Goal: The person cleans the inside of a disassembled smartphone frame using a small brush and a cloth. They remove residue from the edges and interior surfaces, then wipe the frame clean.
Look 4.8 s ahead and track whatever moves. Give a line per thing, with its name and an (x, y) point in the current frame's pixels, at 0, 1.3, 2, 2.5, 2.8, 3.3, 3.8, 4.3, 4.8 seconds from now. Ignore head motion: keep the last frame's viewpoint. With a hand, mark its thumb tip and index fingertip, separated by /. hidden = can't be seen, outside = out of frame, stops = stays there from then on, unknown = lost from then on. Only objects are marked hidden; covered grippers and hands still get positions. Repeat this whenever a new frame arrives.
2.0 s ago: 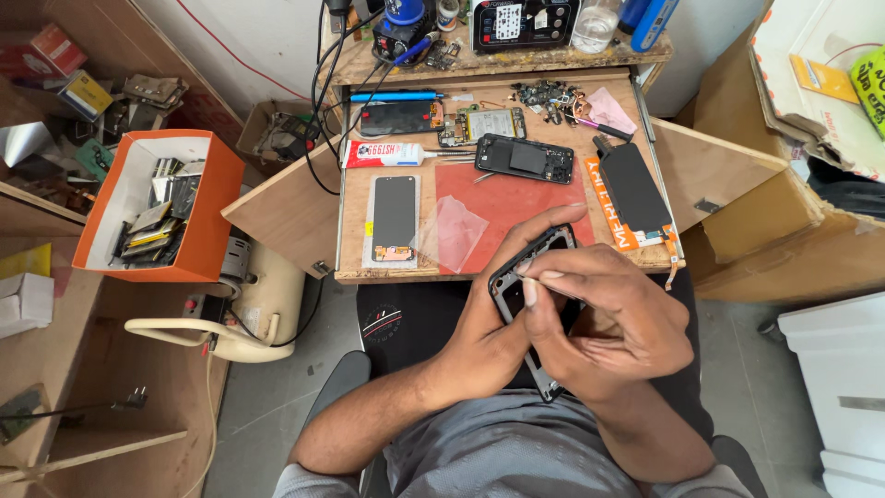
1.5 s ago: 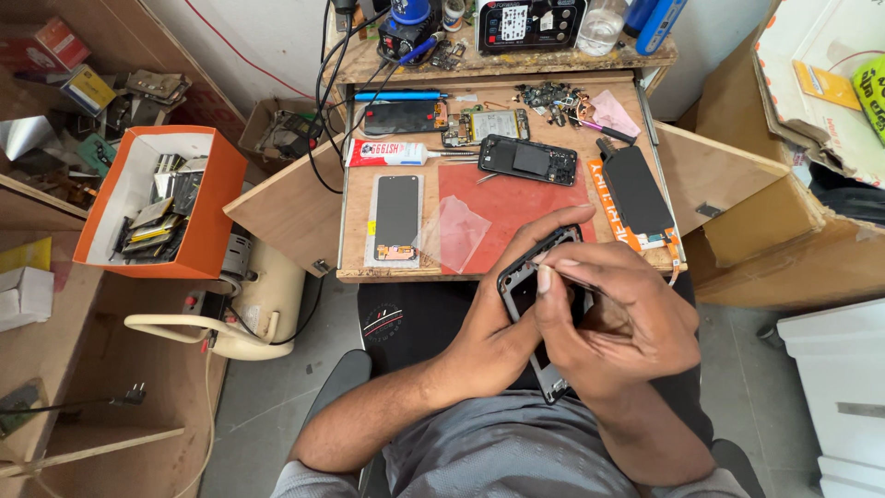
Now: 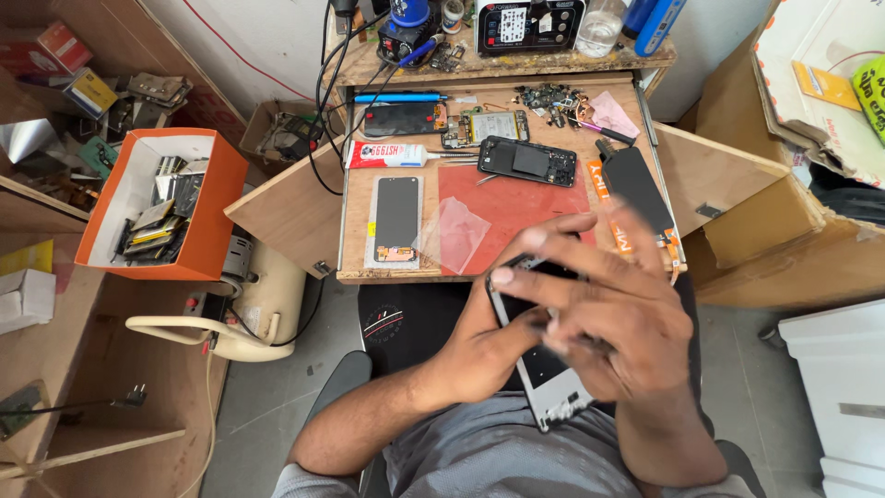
silver and black smartphone frame: (545, 338) (540, 368) (543, 368) (539, 323) stops
thin metal scraping tool: hidden hidden (691, 231) (541, 291) (541, 292) (535, 290) (537, 307) (533, 288) (537, 275)
left hand: (551, 317)/(565, 219) (550, 337)/(590, 250) (550, 341)/(590, 249) (557, 308)/(559, 218) (565, 307)/(565, 224) (556, 307)/(561, 231) (553, 302)/(566, 230) (553, 298)/(562, 230) (562, 301)/(564, 226)
right hand: (553, 318)/(575, 316) (783, 251)/(775, 248) (728, 226)/(735, 237) (541, 291)/(560, 278) (538, 289)/(560, 277) (537, 289)/(557, 284) (531, 296)/(553, 288) (536, 293)/(561, 286) (542, 278)/(570, 268)

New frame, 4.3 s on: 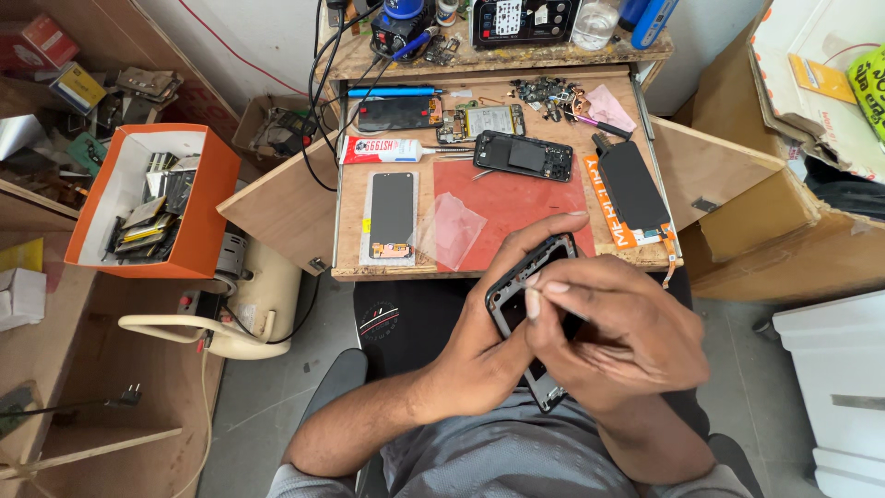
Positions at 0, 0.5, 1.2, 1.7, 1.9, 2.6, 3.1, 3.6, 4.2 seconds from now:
silver and black smartphone frame: (543, 321) (545, 319) (545, 320) (530, 404) (525, 433) (513, 416) (513, 420) (513, 431) (512, 437)
thin metal scraping tool: (536, 288) (540, 274) hidden hidden hidden (512, 338) (494, 344) hidden hidden
left hand: (557, 298)/(565, 228) (566, 300)/(567, 223) (556, 306)/(565, 218) (585, 456)/(635, 401) (536, 375)/(586, 363) (481, 337)/(549, 356) (483, 340)/(543, 369) (494, 345)/(552, 395) (502, 350)/(554, 394)
right hand: (539, 292)/(566, 285) (545, 277)/(574, 266) (571, 293)/(581, 298) (796, 337)/(784, 321) (721, 309)/(717, 304) (515, 338)/(515, 326) (508, 349)/(501, 342) (522, 366)/(505, 347) (527, 359)/(514, 349)

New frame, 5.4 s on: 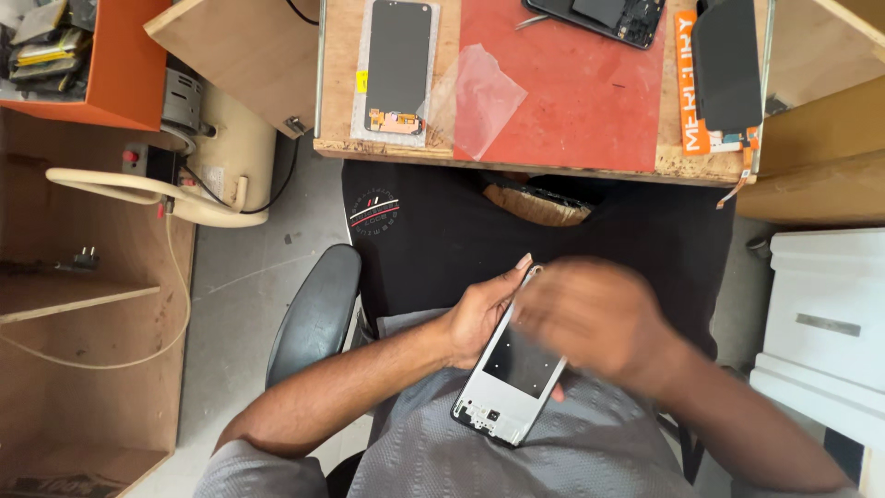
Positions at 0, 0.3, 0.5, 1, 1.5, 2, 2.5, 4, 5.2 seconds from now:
silver and black smartphone frame: (517, 357) (517, 358) (516, 358) (526, 360) (527, 362) (525, 364) (522, 364) (546, 374) (562, 348)
thin metal scraping tool: hidden hidden hidden (557, 271) (563, 275) (559, 277) hidden (718, 198) (490, 391)
left hand: (517, 257)/(574, 300) (519, 252)/(583, 295) (518, 258)/(585, 301) (526, 261)/(585, 319) (529, 261)/(587, 333) (526, 267)/(580, 333) (524, 264)/(580, 322) (540, 279)/(624, 347) (543, 283)/(592, 313)
right hand: (538, 340)/(524, 301) (533, 340)/(516, 297) (546, 348)/(525, 327) (565, 273)/(567, 266) (568, 275)/(576, 271) (561, 280)/(570, 274) (544, 295)/(556, 288) (710, 211)/(713, 206) (502, 401)/(500, 385)

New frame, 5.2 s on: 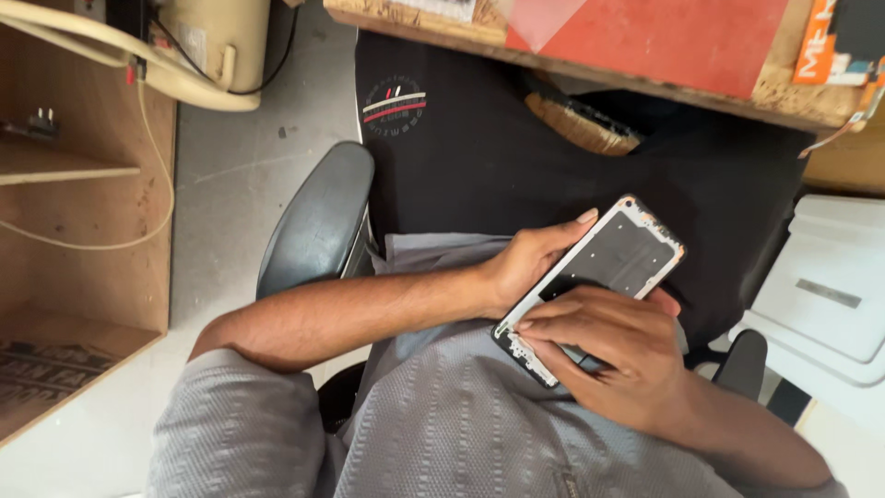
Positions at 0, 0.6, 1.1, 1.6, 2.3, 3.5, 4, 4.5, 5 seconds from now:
thin metal scraping tool: (517, 332) (511, 345) (528, 326) hidden hidden (538, 316) (545, 305) (539, 329) (527, 339)
left hand: (586, 215)/(633, 256) (594, 219)/(647, 266) (591, 212)/(652, 251) (594, 210)/(656, 262) (589, 212)/(644, 254) (581, 208)/(629, 246) (579, 213)/(628, 244) (582, 212)/(631, 246) (588, 212)/(644, 258)
right hand: (529, 344)/(531, 327) (513, 355)/(517, 339) (527, 334)/(541, 323) (532, 361)/(525, 337) (553, 354)/(541, 315) (539, 318)/(550, 316) (546, 316)/(552, 309) (541, 333)/(550, 323) (526, 344)/(537, 334)

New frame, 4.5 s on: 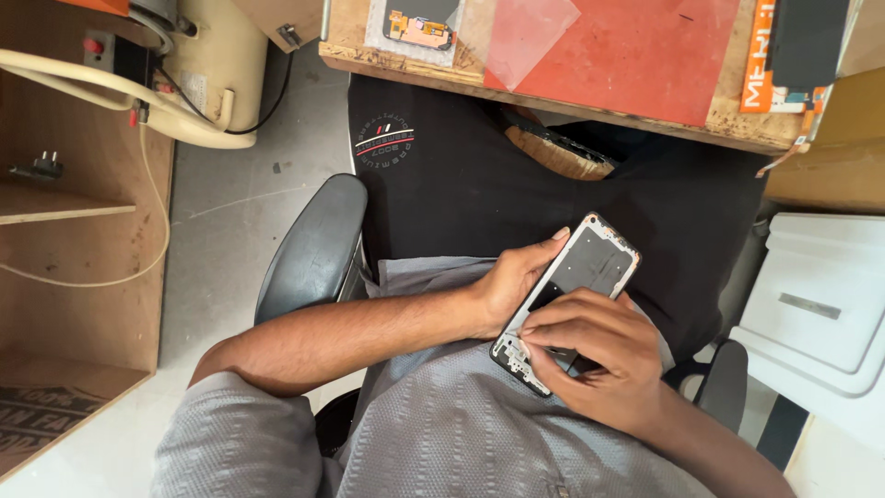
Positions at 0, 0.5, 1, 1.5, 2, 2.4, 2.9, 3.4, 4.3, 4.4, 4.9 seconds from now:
thin metal scraping tool: (523, 339) (512, 348) (525, 326) (537, 303) (550, 290) (561, 279) (574, 265) hidden hidden hidden hidden
left hand: (560, 230)/(607, 260) (564, 229)/(618, 271) (561, 230)/(616, 271) (560, 229)/(605, 262) (557, 234)/(597, 279) (557, 240)/(594, 271) (557, 239)/(597, 294) (555, 240)/(604, 270) (550, 243)/(594, 290) (550, 237)/(593, 274) (553, 237)/(607, 261)
right hand: (526, 343)/(532, 333) (512, 354)/(521, 343) (508, 348)/(525, 339) (537, 311)/(551, 308) (555, 314)/(551, 309) (543, 351)/(531, 327) (579, 273)/(580, 269) (556, 307)/(536, 294) (554, 303)/(539, 273) (537, 329)/(531, 309) (537, 303)/(522, 292)

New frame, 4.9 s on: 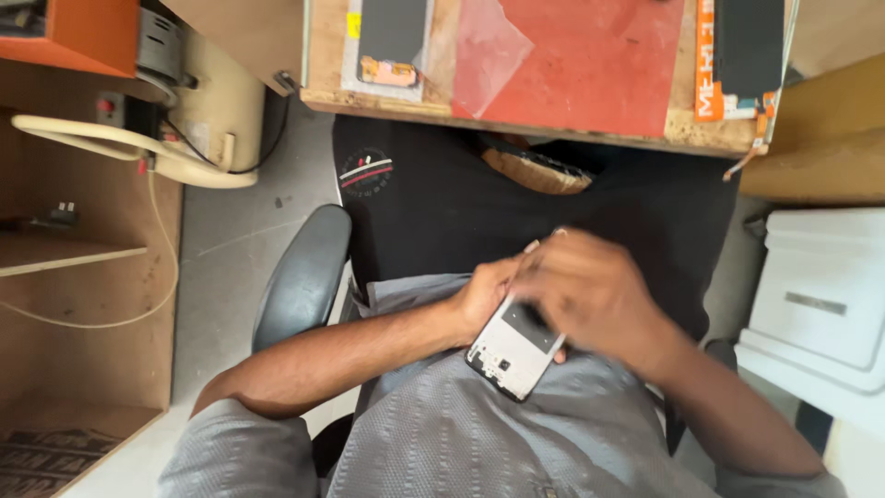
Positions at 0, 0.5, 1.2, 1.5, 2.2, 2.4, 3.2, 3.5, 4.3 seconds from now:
silver and black smartphone frame: (539, 315) (539, 308) (536, 313) (542, 312) (538, 313) (542, 314) (534, 317) (552, 322) (626, 103)
left hand: (532, 247)/(587, 266) (530, 245)/(581, 274) (512, 222)/(581, 280) (511, 219)/(595, 267) (514, 222)/(593, 280) (519, 219)/(593, 284) (509, 225)/(587, 289) (520, 222)/(611, 277) (640, 96)/(664, 67)
right hand: (515, 311)/(499, 302) (528, 300)/(508, 292) (561, 277)/(543, 269) (561, 285)/(539, 281) (566, 257)/(554, 250) (553, 312)/(531, 293) (575, 272)/(565, 255) (628, 212)/(620, 211) (759, 55)/(747, 59)

